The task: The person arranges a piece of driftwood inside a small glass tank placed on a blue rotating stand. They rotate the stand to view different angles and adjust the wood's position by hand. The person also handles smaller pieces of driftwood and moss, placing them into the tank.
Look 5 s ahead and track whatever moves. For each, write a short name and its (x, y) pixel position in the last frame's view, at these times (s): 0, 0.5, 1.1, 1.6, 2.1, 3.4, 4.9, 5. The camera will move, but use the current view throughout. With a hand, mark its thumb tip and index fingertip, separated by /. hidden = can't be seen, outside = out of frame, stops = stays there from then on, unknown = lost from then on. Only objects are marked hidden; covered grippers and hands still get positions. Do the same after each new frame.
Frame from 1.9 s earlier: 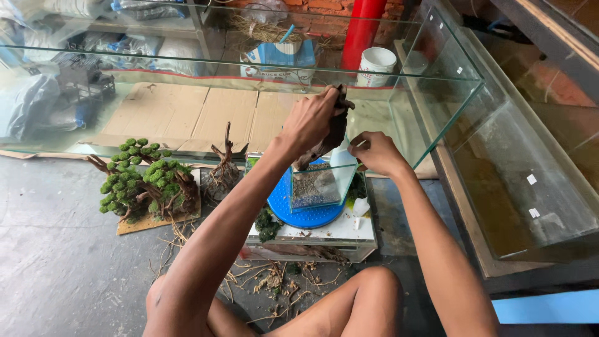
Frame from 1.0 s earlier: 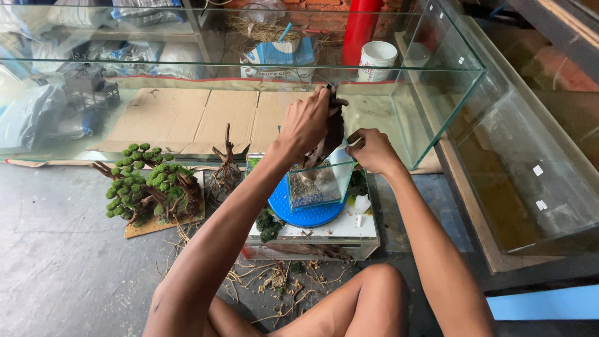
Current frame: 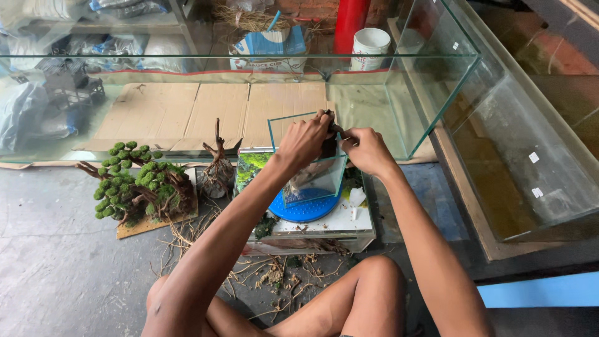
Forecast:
large brown driftwood piece: (326, 148) (307, 149) stops
left hand: (324, 142)/(323, 134) (311, 125)/(311, 109) (267, 201)/(275, 194) (285, 226)/(288, 220) (293, 239)/(294, 219) (309, 241)/(311, 219) (271, 230)/(274, 208) (271, 226)/(271, 204)
right hand: (343, 147)/(340, 143) (357, 164)/(358, 153) (292, 241)/(302, 225) (308, 230)/(323, 213) (315, 230)/(318, 215) (317, 219)/(330, 203) (304, 242)/(299, 226) (303, 242)/(299, 226)

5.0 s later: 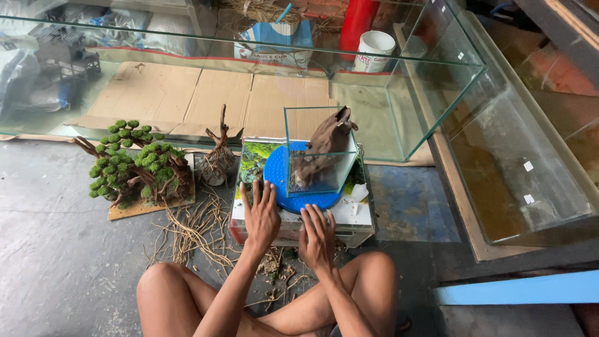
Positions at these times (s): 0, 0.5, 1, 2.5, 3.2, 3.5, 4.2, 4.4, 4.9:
left hand: (273, 213)/(274, 191) (274, 206)/(273, 188) (276, 210)/(277, 197) (293, 224)/(292, 213) (324, 232)/(322, 216) (323, 238)/(329, 209) (301, 248)/(312, 218) (297, 241)/(304, 213) (297, 224)/(301, 209)
right hand: (304, 231)/(301, 215) (299, 230)/(298, 214) (307, 231)/(308, 214) (316, 226)/(320, 211) (315, 229)/(324, 211) (322, 228)/(327, 211) (315, 228)/(314, 211) (318, 224)/(317, 209) (322, 219)/(325, 206)

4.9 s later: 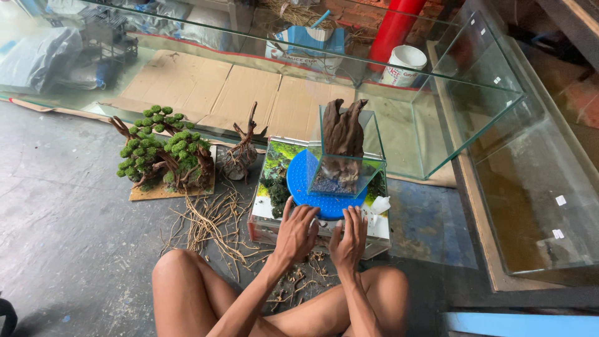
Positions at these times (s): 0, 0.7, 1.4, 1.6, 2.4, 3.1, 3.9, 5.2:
left hand: (315, 229)/(321, 214) (342, 101)/(340, 101) (347, 100)/(339, 104) (346, 101)/(338, 106) (345, 106)/(340, 105) (335, 130)/(330, 103) (299, 197)/(300, 187) (291, 201)/(284, 192)
right hand: (341, 227)/(345, 214) (371, 201)/(374, 190) (355, 110)/(366, 131) (354, 109)/(366, 132) (354, 111)/(366, 126) (343, 221)/(340, 211) (343, 225)/(341, 216) (343, 225)/(343, 217)

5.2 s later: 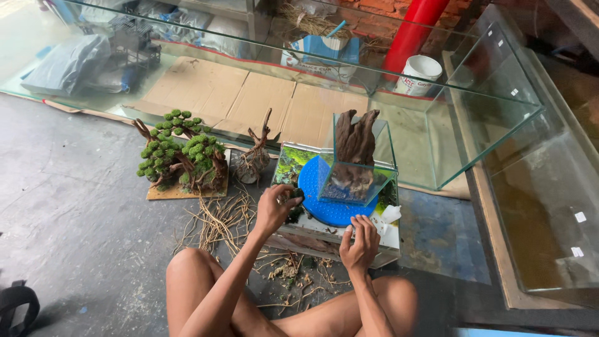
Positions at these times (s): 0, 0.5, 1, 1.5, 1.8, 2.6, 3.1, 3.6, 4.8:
dark green moss clump: (296, 196) (377, 141) (376, 157) (373, 157) stops
left hand: (301, 206)/(294, 197) (378, 154)/(377, 138) (375, 158)/(383, 151) (374, 153)/(382, 150) (367, 143)/(369, 118) (366, 145)/(365, 121) (362, 141)/(362, 123) (359, 135)/(364, 124) (354, 134)/(365, 125)
right hand: (352, 232)/(352, 224) (350, 231)/(351, 223) (386, 155)/(390, 145) (391, 155)/(381, 154) (377, 158)/(380, 153) (377, 164)/(378, 157) (380, 157)/(376, 153) (370, 163)/(376, 156) (383, 140)/(373, 142)

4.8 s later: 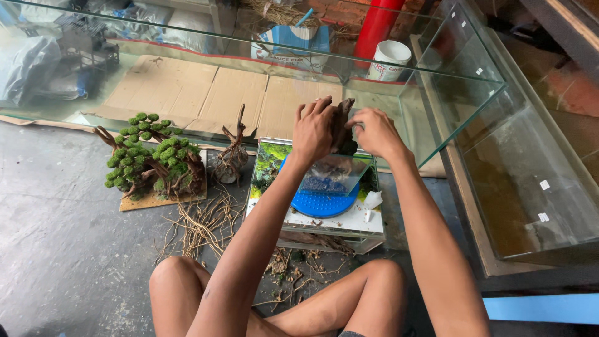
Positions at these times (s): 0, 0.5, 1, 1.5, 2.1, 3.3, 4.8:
small dark green moss clump: hidden hidden hidden (275, 214) (279, 210) (332, 102) (333, 106)
left hand: (328, 128)/(338, 118) (316, 133)/(330, 88) (317, 134)/(320, 88) (289, 136)/(290, 125) (287, 224)/(276, 213) (340, 100)/(340, 94) (330, 104)/(335, 104)
right hand: (357, 131)/(347, 134) (355, 147)/(349, 156) (354, 146)/(347, 152) (356, 146)/(342, 144) (358, 147)/(341, 146) (353, 144)/(341, 134) (352, 144)/(341, 114)

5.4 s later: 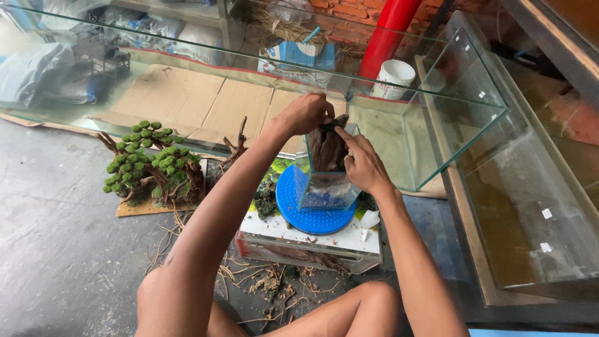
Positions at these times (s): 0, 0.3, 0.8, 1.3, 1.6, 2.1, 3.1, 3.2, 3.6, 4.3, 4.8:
left hand: (332, 123)/(334, 125) (335, 123)/(334, 126) (336, 126)/(336, 128) (329, 121)/(332, 114) (331, 122)/(335, 115) (335, 125)/(341, 116) (335, 127)/(338, 116) (336, 129)/(340, 115) (339, 130)/(341, 115) (333, 120)/(339, 114) (329, 126)/(329, 124)
right hand: (352, 162)/(338, 135) (349, 164)/(337, 135) (337, 127)/(338, 115) (337, 130)/(333, 122) (338, 130)/(335, 122) (340, 129)/(339, 126) (342, 125)/(338, 118) (344, 126)/(339, 120) (344, 140)/(336, 133) stops

